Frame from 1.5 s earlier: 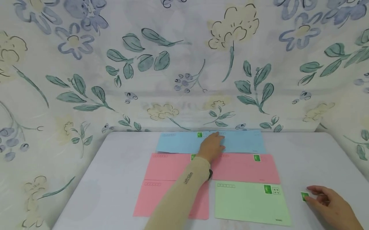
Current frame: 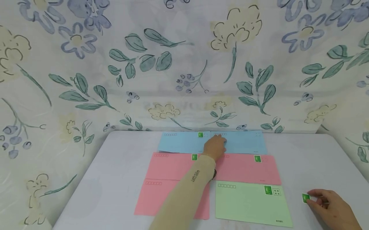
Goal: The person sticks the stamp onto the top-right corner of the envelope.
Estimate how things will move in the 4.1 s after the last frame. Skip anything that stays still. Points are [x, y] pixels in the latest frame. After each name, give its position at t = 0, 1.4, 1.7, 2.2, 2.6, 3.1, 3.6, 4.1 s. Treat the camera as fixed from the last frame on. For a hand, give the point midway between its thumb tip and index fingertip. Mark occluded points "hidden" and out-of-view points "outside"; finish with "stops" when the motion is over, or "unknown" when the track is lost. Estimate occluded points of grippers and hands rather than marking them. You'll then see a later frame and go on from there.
green postage stamp: [306, 198] [306, 198] [306, 195] [301, 188] [297, 184] [291, 177] [287, 171] [280, 165]
right hand: [296, 196] [298, 194] [298, 191] [294, 182] [290, 178] [284, 172] [279, 167] [272, 162]

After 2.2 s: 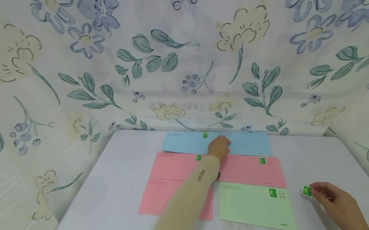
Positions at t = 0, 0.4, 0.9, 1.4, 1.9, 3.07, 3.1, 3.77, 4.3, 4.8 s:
green postage stamp: [307, 191] [303, 187] [297, 180] [292, 174] [285, 167] [273, 154] [272, 154] [268, 150] [264, 145] [262, 142]
right hand: [299, 185] [296, 181] [289, 174] [285, 170] [278, 164] [264, 151] [264, 151] [259, 147] [256, 143] [253, 139]

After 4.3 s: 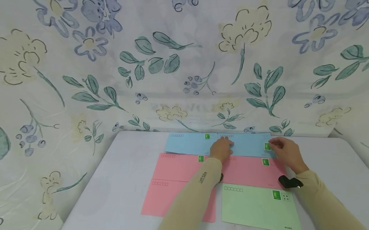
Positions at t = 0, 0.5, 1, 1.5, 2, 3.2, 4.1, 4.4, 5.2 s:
green postage stamp: [268, 146] [265, 143] [261, 140] stops
right hand: [259, 143] [256, 140] [253, 137] stops

